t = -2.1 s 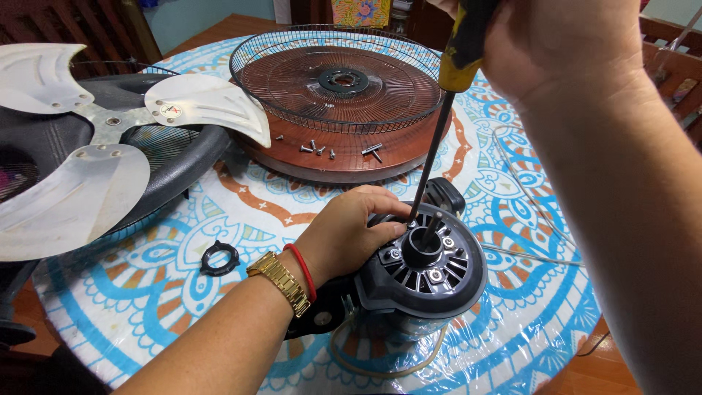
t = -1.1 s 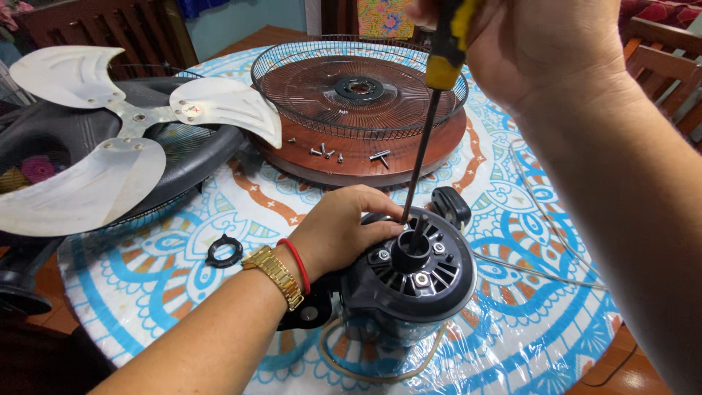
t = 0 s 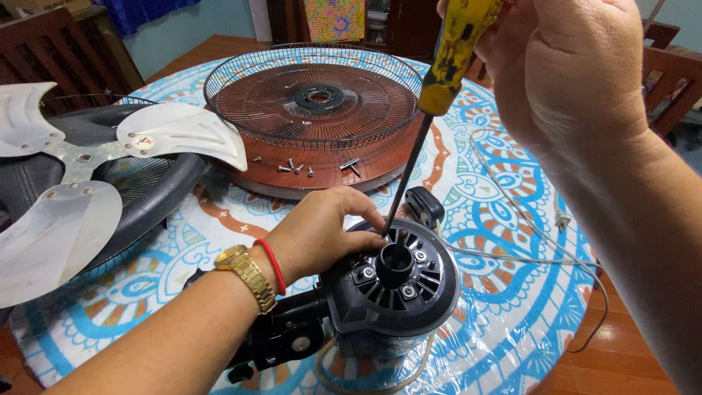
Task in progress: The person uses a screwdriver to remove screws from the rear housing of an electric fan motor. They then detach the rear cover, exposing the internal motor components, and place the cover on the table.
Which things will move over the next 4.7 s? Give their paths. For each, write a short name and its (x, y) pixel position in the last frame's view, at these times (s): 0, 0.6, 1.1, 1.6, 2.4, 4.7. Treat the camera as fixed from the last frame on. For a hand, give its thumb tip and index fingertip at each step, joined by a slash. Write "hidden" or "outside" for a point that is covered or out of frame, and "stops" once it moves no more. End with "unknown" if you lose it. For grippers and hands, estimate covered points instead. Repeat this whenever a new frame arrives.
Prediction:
yellow and black screwdriver: (430, 114) (452, 118) (451, 121) (448, 119) (432, 114) (423, 111)
right hand: outside/(494, 7) outside/(542, 5) outside/(557, 15) outside outside outside

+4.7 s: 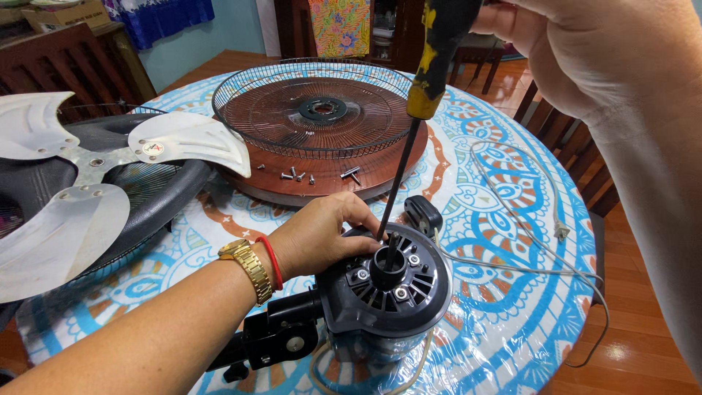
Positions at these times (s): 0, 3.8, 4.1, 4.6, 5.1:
yellow and black screwdriver: (417, 120) hidden (489, 95) (500, 121) (494, 133)
left hand: (377, 252)/(380, 238) (266, 242)/(263, 240) (265, 240)/(264, 237) (281, 209)/(285, 201) (395, 280)/(408, 245)

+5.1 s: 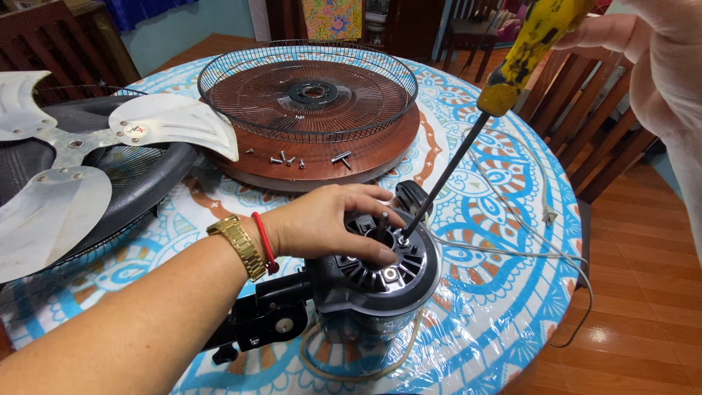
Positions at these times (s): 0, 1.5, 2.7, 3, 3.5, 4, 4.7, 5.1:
yellow and black screwdriver: (487, 114) (457, 126) (459, 110) (451, 116) (449, 109) (451, 110) (455, 111) (447, 107)
left hand: (386, 263)/(399, 229) (390, 269)/(397, 240) (391, 269)/(400, 239) (391, 270)/(398, 239) (396, 270)/(396, 238) (405, 258)/(392, 237) stops
right hand: (603, 3)/(573, 11) outside/(509, 32) outside/(494, 3) outside/(497, 8) outside unknown

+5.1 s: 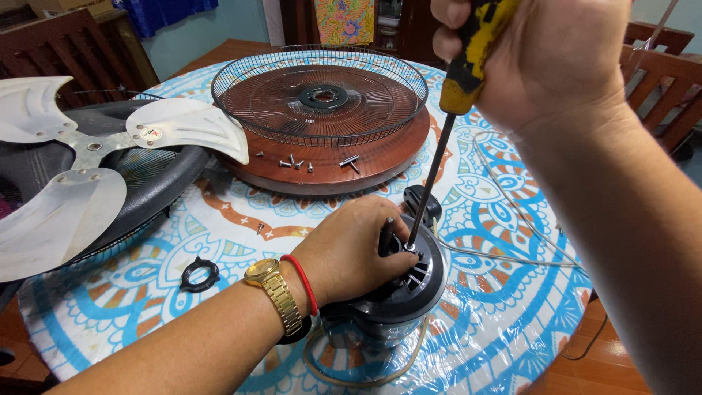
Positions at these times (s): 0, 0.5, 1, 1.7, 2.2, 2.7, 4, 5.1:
left hand: (414, 265)/(399, 246) (415, 263)/(400, 246) (415, 265)/(401, 247) (410, 279)/(396, 247) (412, 274)/(397, 247) (411, 272)/(399, 247) (411, 253)/(396, 246) (414, 250)/(403, 246)

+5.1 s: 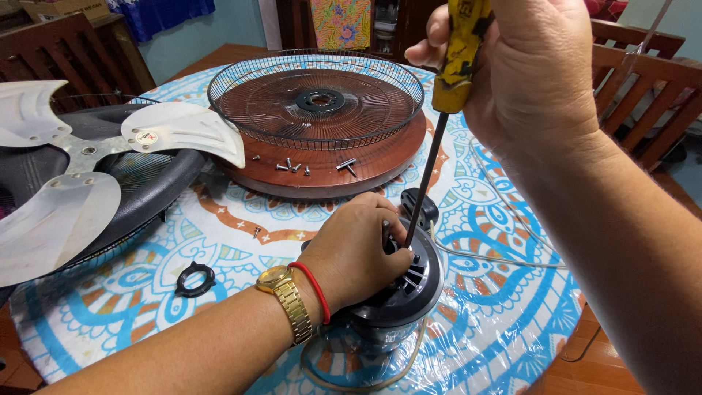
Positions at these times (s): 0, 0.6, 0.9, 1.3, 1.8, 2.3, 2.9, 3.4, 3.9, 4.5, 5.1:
yellow and black screwdriver: (444, 113) (439, 113) (442, 112) (451, 114) (449, 113) (444, 110) (436, 109) (435, 110) (439, 112) (461, 119) (460, 110)
right hand: outside outside outside outside outside/(486, 6) (503, 5)/(510, 39) outside/(479, 14) outside/(481, 2) outside outside/(567, 34) (567, 20)/(582, 58)

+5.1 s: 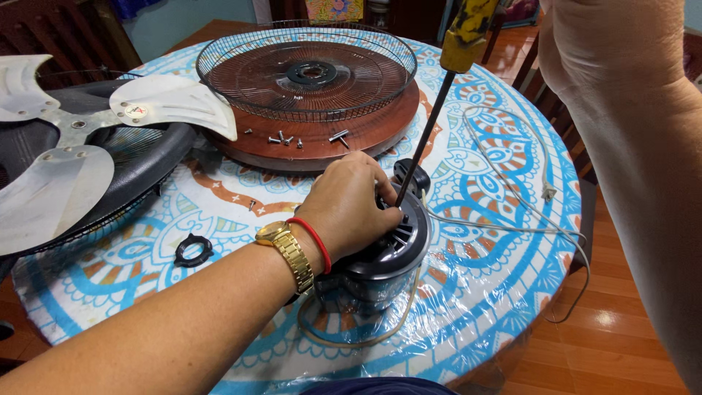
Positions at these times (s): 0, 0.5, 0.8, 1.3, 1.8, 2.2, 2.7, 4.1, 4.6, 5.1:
yellow and black screwdriver: (452, 71) (451, 73) (449, 73) (448, 71) (448, 71) (450, 71) (455, 69) hidden hidden (533, 43)
small silver screw: (397, 207) (398, 206) (397, 209) (396, 210) (396, 211) (396, 208) (394, 210) (388, 210) (331, 191) (289, 177)
left hand: (395, 213)/(387, 207) (397, 214)/(385, 209) (396, 215)/(385, 207) (397, 216)/(387, 204) (393, 218)/(381, 213) (396, 213)/(387, 204) (394, 216)/(390, 208) (393, 216)/(382, 212) (397, 201)/(385, 197) (286, 182)/(282, 180)
right hand: outside/(572, 11) outside/(601, 25) outside/(602, 25) outside/(607, 11) outside outside outside unknown

